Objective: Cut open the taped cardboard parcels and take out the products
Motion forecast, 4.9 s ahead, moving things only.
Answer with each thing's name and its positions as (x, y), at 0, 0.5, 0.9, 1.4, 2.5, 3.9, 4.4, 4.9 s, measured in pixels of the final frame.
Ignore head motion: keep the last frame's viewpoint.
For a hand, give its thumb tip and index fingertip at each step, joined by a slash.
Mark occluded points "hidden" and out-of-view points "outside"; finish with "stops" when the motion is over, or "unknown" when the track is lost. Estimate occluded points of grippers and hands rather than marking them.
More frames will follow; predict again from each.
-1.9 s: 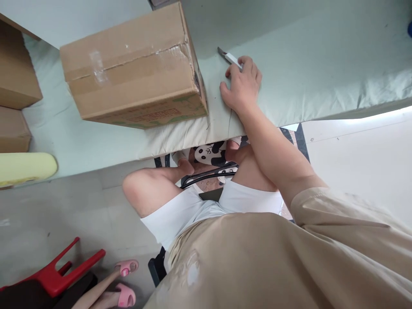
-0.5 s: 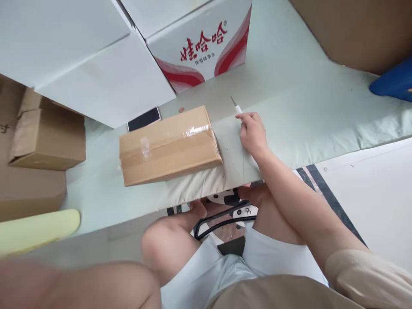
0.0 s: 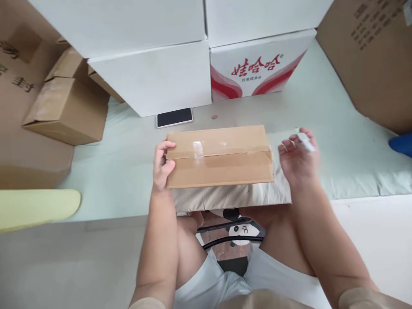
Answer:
white utility knife: (305, 142) (299, 159) (292, 180) (292, 184) (296, 191) hidden (257, 133) (257, 133)
cardboard box with green print: (219, 157) (226, 165) (226, 163) (227, 164) (226, 164) (226, 155) (222, 173) (216, 176)
left hand: (171, 163)/(170, 148) (183, 173)/(179, 161) (185, 172)/(183, 159) (186, 173)/(181, 160) (186, 173)/(181, 160) (174, 160)/(168, 158) (171, 192)/(191, 174) (152, 194)/(172, 184)

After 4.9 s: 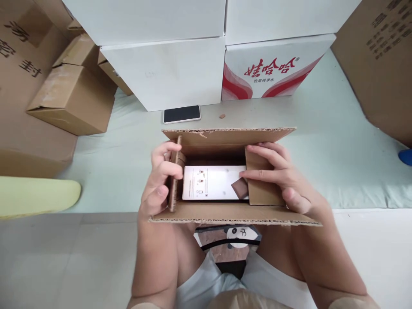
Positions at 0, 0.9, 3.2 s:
cardboard box with green print: (230, 176) (209, 188) (256, 152)
white Super Meal chocolate box: (214, 183) (206, 194) (249, 293)
left hand: (166, 191)/(183, 181) (182, 203)/(178, 193) (227, 302)/(225, 266)
right hand: (275, 196)/(242, 179) (221, 202)/(212, 174) (320, 303)/(265, 257)

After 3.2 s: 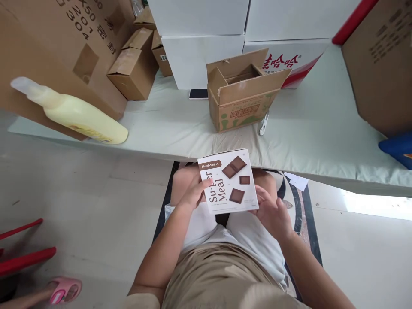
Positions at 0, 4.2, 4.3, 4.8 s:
cardboard box with green print: (243, 94) (337, 96) (340, 92) (336, 70)
white Super Meal chocolate box: (228, 182) (309, 63) (309, 63) hidden
left hand: (214, 179)/(216, 175) (201, 136)/(200, 132) stops
right hand: (270, 195)/(244, 183) (376, 121)/(371, 114) (377, 115)/(374, 105) (369, 63)/(362, 70)

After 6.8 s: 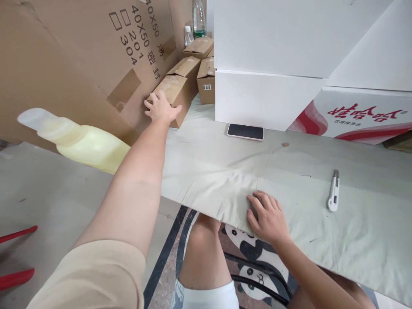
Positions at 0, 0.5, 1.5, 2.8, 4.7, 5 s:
white utility knife: (333, 191) (333, 191) hidden outside outside outside
plain brown taped cardboard box: (173, 97) (173, 99) (299, 184) (277, 203) stops
left hand: (186, 109)/(166, 96) (188, 104)/(176, 100) (273, 192)/(270, 172) (243, 189)/(247, 174) (244, 192)/(251, 177) (245, 191)/(251, 175)
right hand: (250, 207)/(248, 198) (249, 207)/(247, 197) (331, 206)/(331, 203) outside/(393, 269) outside outside

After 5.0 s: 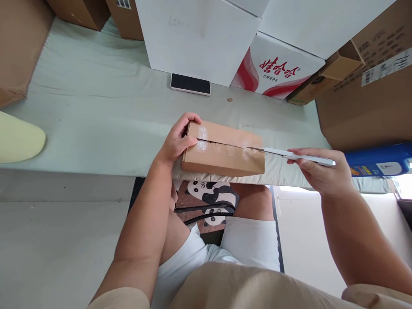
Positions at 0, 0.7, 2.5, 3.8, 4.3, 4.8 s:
white utility knife: (296, 155) (290, 155) (250, 129) stops
plain brown taped cardboard box: (225, 149) (224, 148) (225, 150) (223, 157) (218, 156) (212, 159)
teal and white mouse box: hidden hidden hidden (219, 159) (216, 155) (212, 150)
left hand: (195, 143)/(198, 126) (195, 141)/(198, 125) (196, 129)/(188, 118) (193, 140)/(178, 128) (177, 148)/(149, 148) (173, 133)/(143, 141)
right hand: (296, 161)/(296, 155) (290, 162)/(288, 157) (260, 150)/(258, 151) (241, 173)/(235, 165) (208, 159)/(193, 161) (227, 156)/(226, 164)

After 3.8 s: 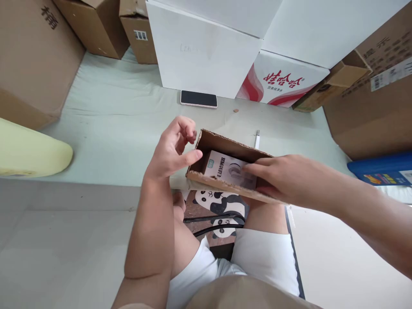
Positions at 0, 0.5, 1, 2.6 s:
plain brown taped cardboard box: (235, 169) (229, 168) (224, 171) (250, 119)
teal and white mouse box: (230, 170) (227, 167) (223, 162) hidden
left hand: (206, 154)/(192, 142) (190, 161)/(165, 162) (186, 147)/(160, 156) (205, 144)/(194, 158)
right hand: (252, 184)/(245, 176) (218, 170)/(204, 172) (238, 168)/(237, 176) unknown

